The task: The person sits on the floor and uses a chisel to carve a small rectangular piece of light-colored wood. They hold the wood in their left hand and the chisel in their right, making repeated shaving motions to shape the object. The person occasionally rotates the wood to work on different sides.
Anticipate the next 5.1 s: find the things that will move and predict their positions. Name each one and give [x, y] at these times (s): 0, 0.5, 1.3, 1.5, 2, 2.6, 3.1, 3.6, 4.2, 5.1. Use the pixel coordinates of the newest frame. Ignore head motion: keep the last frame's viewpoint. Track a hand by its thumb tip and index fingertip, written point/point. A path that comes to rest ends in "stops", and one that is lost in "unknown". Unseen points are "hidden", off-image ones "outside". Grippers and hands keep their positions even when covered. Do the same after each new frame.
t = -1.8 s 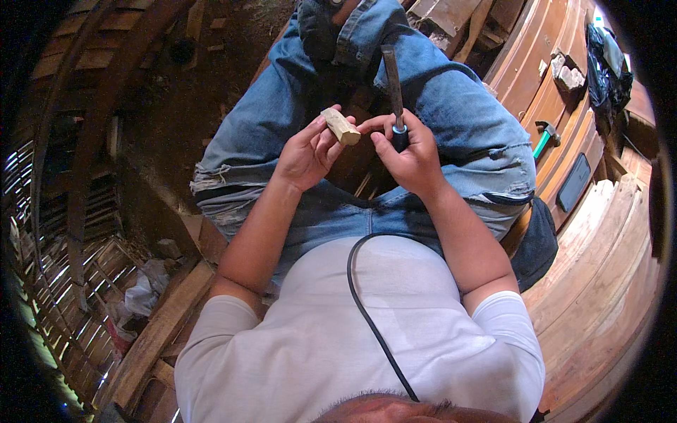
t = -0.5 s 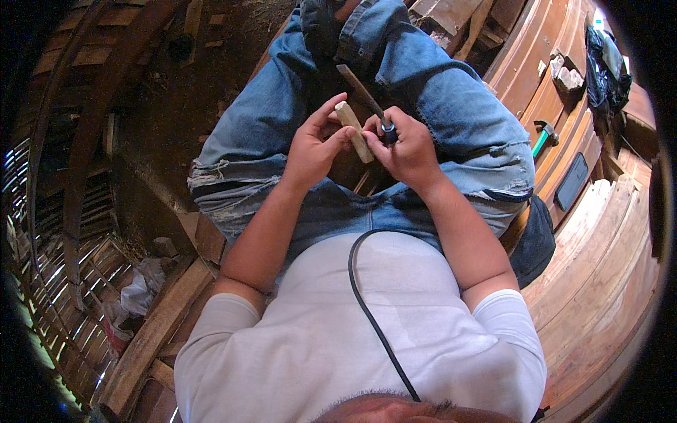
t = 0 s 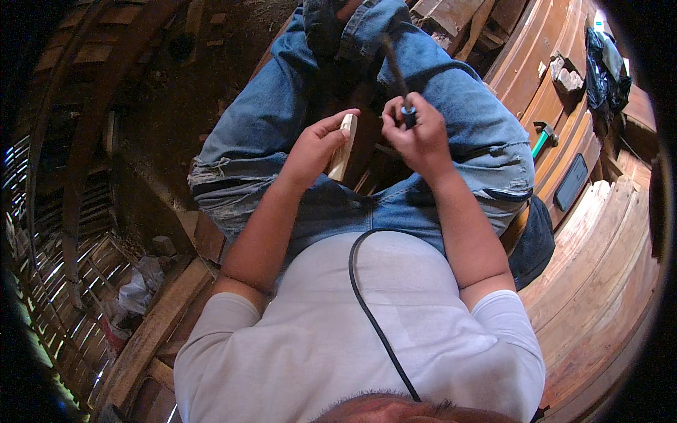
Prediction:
small light-colored wood piece: [343, 147] [347, 140] [344, 142] [326, 121] [308, 114] [328, 124] [362, 137] [363, 138] [363, 145] [367, 143]
chisel with blue-black handle: [401, 87] [375, 102] [418, 80] [392, 91] [359, 128] [381, 164] [390, 173] [388, 174] [383, 174] [389, 175]
left hand: [349, 132]/[356, 115] [348, 124]/[355, 109] [351, 126]/[352, 107] [328, 107]/[331, 100] [296, 101]/[321, 94] [317, 110]/[335, 115] [352, 122]/[367, 129] [349, 123]/[369, 134] stops
right hand: [388, 119]/[399, 115] [362, 140]/[379, 135] [394, 109]/[412, 110] [389, 114]/[392, 112] [363, 141]/[359, 134] [386, 170]/[377, 163] [393, 187]/[388, 159] [392, 189]/[385, 163] [387, 186]/[379, 161] [392, 187]/[386, 161]

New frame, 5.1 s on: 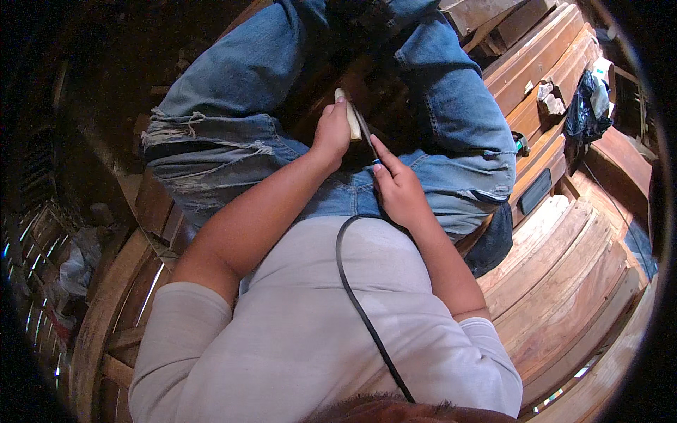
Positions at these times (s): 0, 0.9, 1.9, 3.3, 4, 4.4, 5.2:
small light-colored wood piece: [350, 116] [353, 120] [355, 117] [351, 114] [354, 115] [351, 107] [368, 106]
chisel with blue-black handle: [374, 154] [376, 153] [374, 150] [369, 128] [371, 140] [367, 134] [400, 159]
left hand: [338, 97]/[351, 109] [345, 105]/[348, 116] [345, 101]/[347, 112] [345, 100]/[345, 107] [345, 95]/[346, 104] [346, 90]/[347, 98] [361, 99]/[373, 102]
right hand: [377, 168]/[373, 140] [380, 164]/[375, 139] [375, 158]/[370, 133] [371, 137]/[371, 112] [372, 150]/[369, 125] [371, 143]/[369, 116] [402, 176]/[401, 141]

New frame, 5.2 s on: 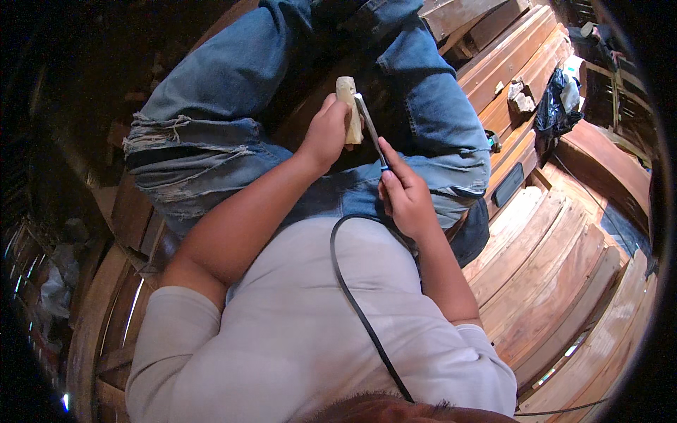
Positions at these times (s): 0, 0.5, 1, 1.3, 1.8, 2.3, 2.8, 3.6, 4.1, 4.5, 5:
small light-colored wood piece: [350, 110] [348, 108] [346, 139] [347, 139] [346, 141] [344, 141] [343, 140] [343, 143] [345, 133] [341, 139] [343, 131]
chisel with blue-black handle: [382, 161] [382, 159] [367, 151] [368, 150] [369, 150] [360, 143] [368, 147] [360, 144] [373, 150] [361, 147] [380, 135]
left hand: [343, 103]/[354, 106] [343, 103]/[353, 105] [340, 122]/[349, 131] [340, 122]/[347, 132] [340, 123]/[345, 132] [339, 123]/[341, 132] [337, 123]/[342, 133] [340, 125]/[344, 134] [345, 124]/[343, 125] [340, 129]/[335, 127] [342, 130]/[336, 123]
right hand: [385, 177]/[382, 143] [384, 178]/[381, 142] [372, 162]/[366, 141] [373, 159]/[366, 139] [375, 159]/[366, 138] [368, 154]/[361, 135] [374, 154]/[366, 136] [367, 145]/[359, 131] [380, 163]/[374, 140] [370, 158]/[363, 137] [383, 143]/[377, 124]

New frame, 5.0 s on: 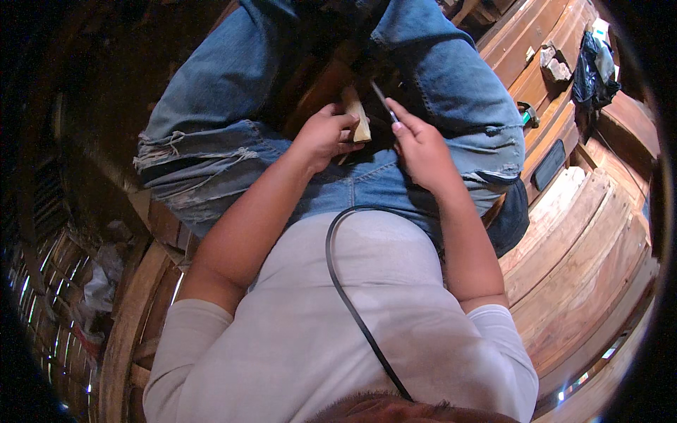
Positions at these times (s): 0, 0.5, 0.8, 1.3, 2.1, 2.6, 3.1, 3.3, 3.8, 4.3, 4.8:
small light-colored wood piece: [358, 116] [373, 105] [366, 106] [349, 114] stops
chisel with blue-black handle: [394, 117] [423, 156] [405, 151] [376, 135] [362, 119] [366, 123] [372, 127] [376, 131] [358, 111] [380, 132] [359, 108]
left hand: [355, 115]/[351, 108] [373, 109]/[371, 94] [366, 112]/[363, 99] [348, 110]/[355, 110] [342, 104]/[353, 104] stops
right hand: [397, 127]/[390, 106] [429, 183]/[425, 145] [410, 170]/[403, 136] [387, 154]/[378, 129] [371, 137]/[366, 114] [377, 144]/[370, 120] [383, 143]/[374, 120] [387, 146]/[377, 121] [369, 124]/[361, 102] [390, 150]/[381, 126] [369, 121]/[362, 98]

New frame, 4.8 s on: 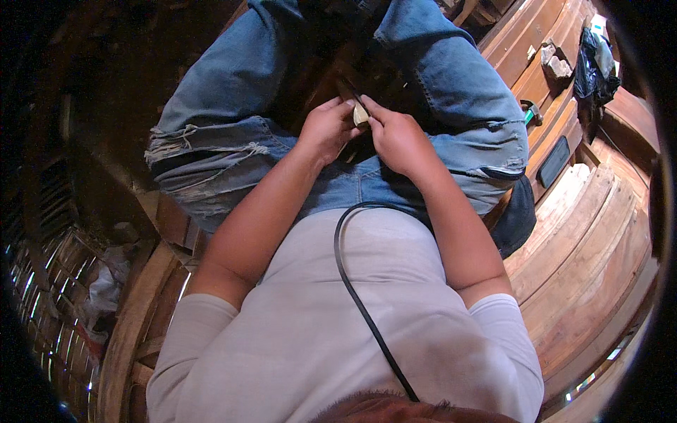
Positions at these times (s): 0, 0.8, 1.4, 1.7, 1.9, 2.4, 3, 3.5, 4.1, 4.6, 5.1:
small light-colored wood piece: [359, 112] [365, 127] [356, 152] [358, 107] [362, 84] [364, 73] stops
chisel with blue-black handle: [365, 108] [425, 148] [398, 203] [404, 151] [403, 114] [389, 97] [391, 97] [383, 85] [388, 90] [390, 95] [387, 87]
left hand: [349, 102]/[359, 101] [352, 126]/[373, 120] [340, 155]/[361, 146] [350, 110]/[365, 107] [354, 84]/[368, 86] [358, 75]/[366, 76] [362, 75]/[374, 78] stops
right hand: [374, 120]/[367, 98] [429, 167]/[422, 133] [411, 227]/[405, 194] [413, 170]/[407, 137] [407, 130]/[401, 103] [396, 117]/[390, 91] [398, 118]/[391, 94] [393, 110]/[387, 84] stops

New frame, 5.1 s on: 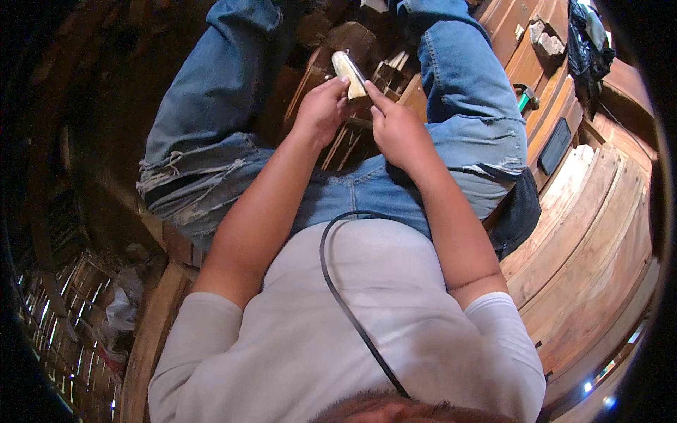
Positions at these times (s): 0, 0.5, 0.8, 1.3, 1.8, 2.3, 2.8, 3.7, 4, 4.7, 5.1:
chisel with blue-black handle: [368, 89] [377, 101] [374, 99] [377, 104] [377, 106] [368, 90] [372, 93] [366, 85] [363, 80] [368, 87] [371, 91]
right hand: [379, 113]/[371, 89] [386, 122]/[378, 98] [383, 120]/[374, 96] [385, 125]/[378, 100] [387, 133]/[379, 103] [375, 109]/[367, 85] [383, 116]/[374, 92] [375, 104]/[369, 82] [370, 98]/[364, 76] [377, 105]/[371, 82] [377, 109]/[370, 87]

